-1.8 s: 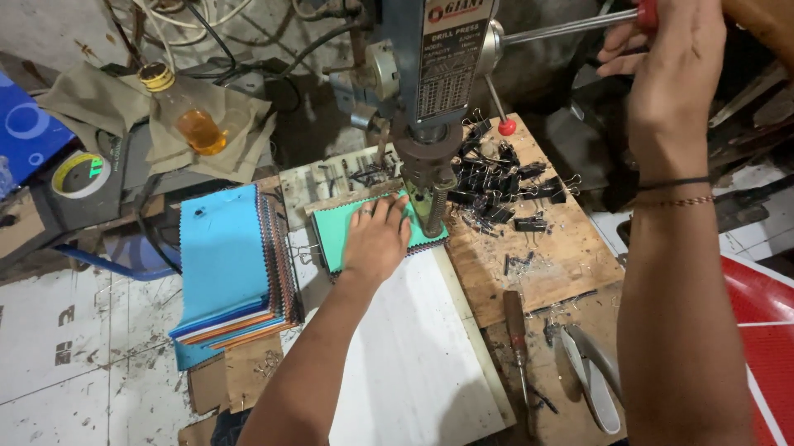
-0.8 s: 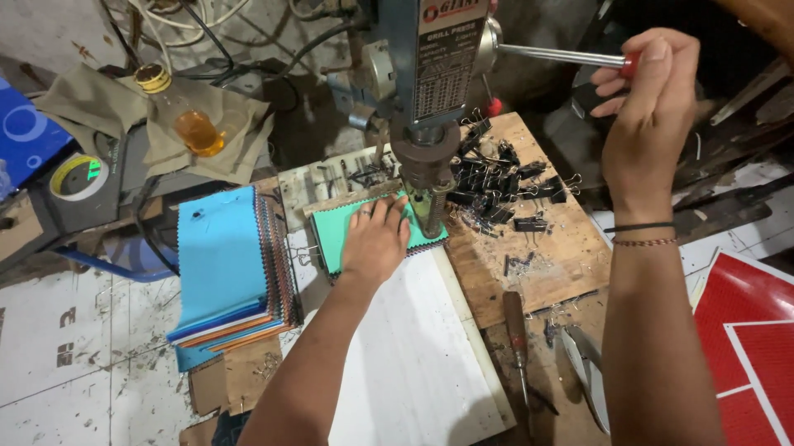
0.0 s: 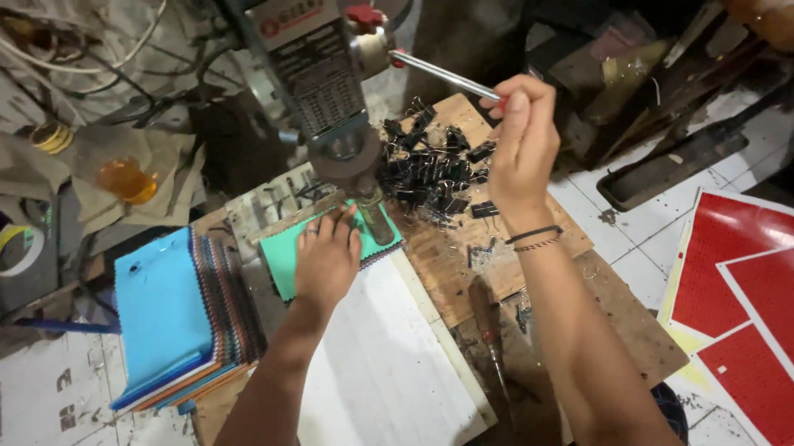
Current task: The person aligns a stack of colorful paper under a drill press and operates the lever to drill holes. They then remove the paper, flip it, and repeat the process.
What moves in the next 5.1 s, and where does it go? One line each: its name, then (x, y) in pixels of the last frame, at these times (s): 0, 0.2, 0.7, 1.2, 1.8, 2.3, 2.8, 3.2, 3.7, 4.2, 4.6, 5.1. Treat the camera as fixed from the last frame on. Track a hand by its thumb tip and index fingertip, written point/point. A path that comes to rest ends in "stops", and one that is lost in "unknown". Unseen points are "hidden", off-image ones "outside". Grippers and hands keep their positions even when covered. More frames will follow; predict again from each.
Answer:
steel drill press feed lever with red knobs: (449, 77) (448, 77) (451, 76) (454, 82) (450, 88) (448, 89) (440, 86) stops
left hand: (355, 232)/(352, 207) (355, 232)/(352, 207) (347, 274)/(327, 242) (307, 304)/(289, 275) (307, 303)/(290, 277) stops
right hand: (519, 98)/(499, 90) (519, 102)/(499, 93) (523, 104)/(503, 95) (515, 115)/(499, 103) (502, 127)/(488, 109) (490, 130)/(479, 112) (467, 126)/(460, 112) (460, 126)/(455, 114) (454, 123)/(452, 111) (445, 118)/(445, 109) stops

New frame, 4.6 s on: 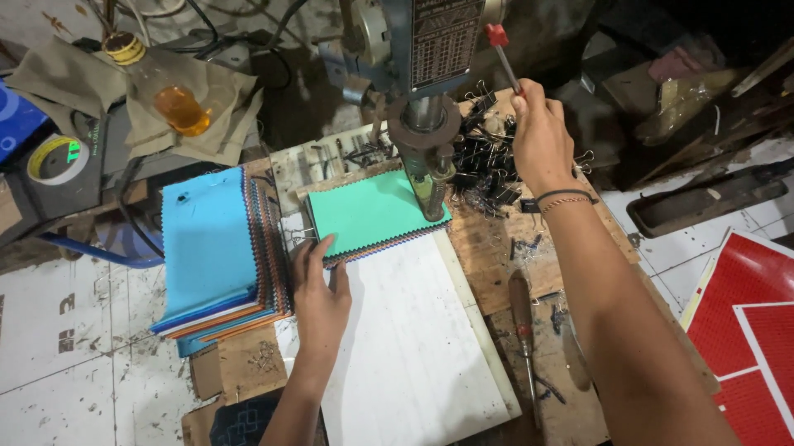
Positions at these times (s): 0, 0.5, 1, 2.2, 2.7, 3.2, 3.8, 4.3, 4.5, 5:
steel drill press feed lever with red knobs: (509, 69) (508, 69) (507, 68) (505, 66) (505, 58) outside (524, 2) (517, 69) stops
left hand: (342, 265)/(331, 239) (342, 266)/(331, 240) (341, 265)/(330, 240) (341, 267)/(330, 239) (341, 269)/(329, 236) (340, 263)/(329, 237) (341, 267)/(332, 240) (343, 261)/(349, 233) (343, 235)/(346, 215) (363, 271)/(368, 252)
right hand: (519, 97)/(515, 97) (517, 96)/(514, 94) (513, 93)/(513, 75) (504, 80)/(504, 64) (505, 88)/(505, 66) (678, 23)/outside outside (464, 294)/(448, 284) (440, 337)/(426, 324) (443, 339)/(428, 324)

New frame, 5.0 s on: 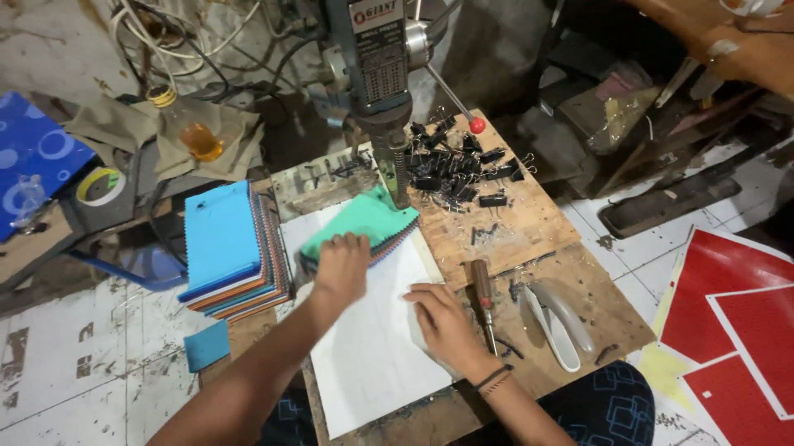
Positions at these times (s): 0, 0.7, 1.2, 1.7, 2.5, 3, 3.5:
clipped stack of colorful swatches with green and blue faces: (360, 232) (382, 328) (385, 329) (384, 328) (363, 363) stops
left hand: (352, 267)/(356, 250) (355, 350)/(365, 334) (368, 353)/(348, 339) (367, 354)/(349, 334) (368, 427)/(362, 393) (388, 424)/(371, 368) (427, 366)/(410, 322)
right hand: (417, 310)/(404, 298) (418, 337)/(420, 311) (417, 345)/(419, 316) (416, 343)/(417, 317) (421, 348)/(426, 319) (425, 345)/(434, 315) (443, 332)/(429, 315)

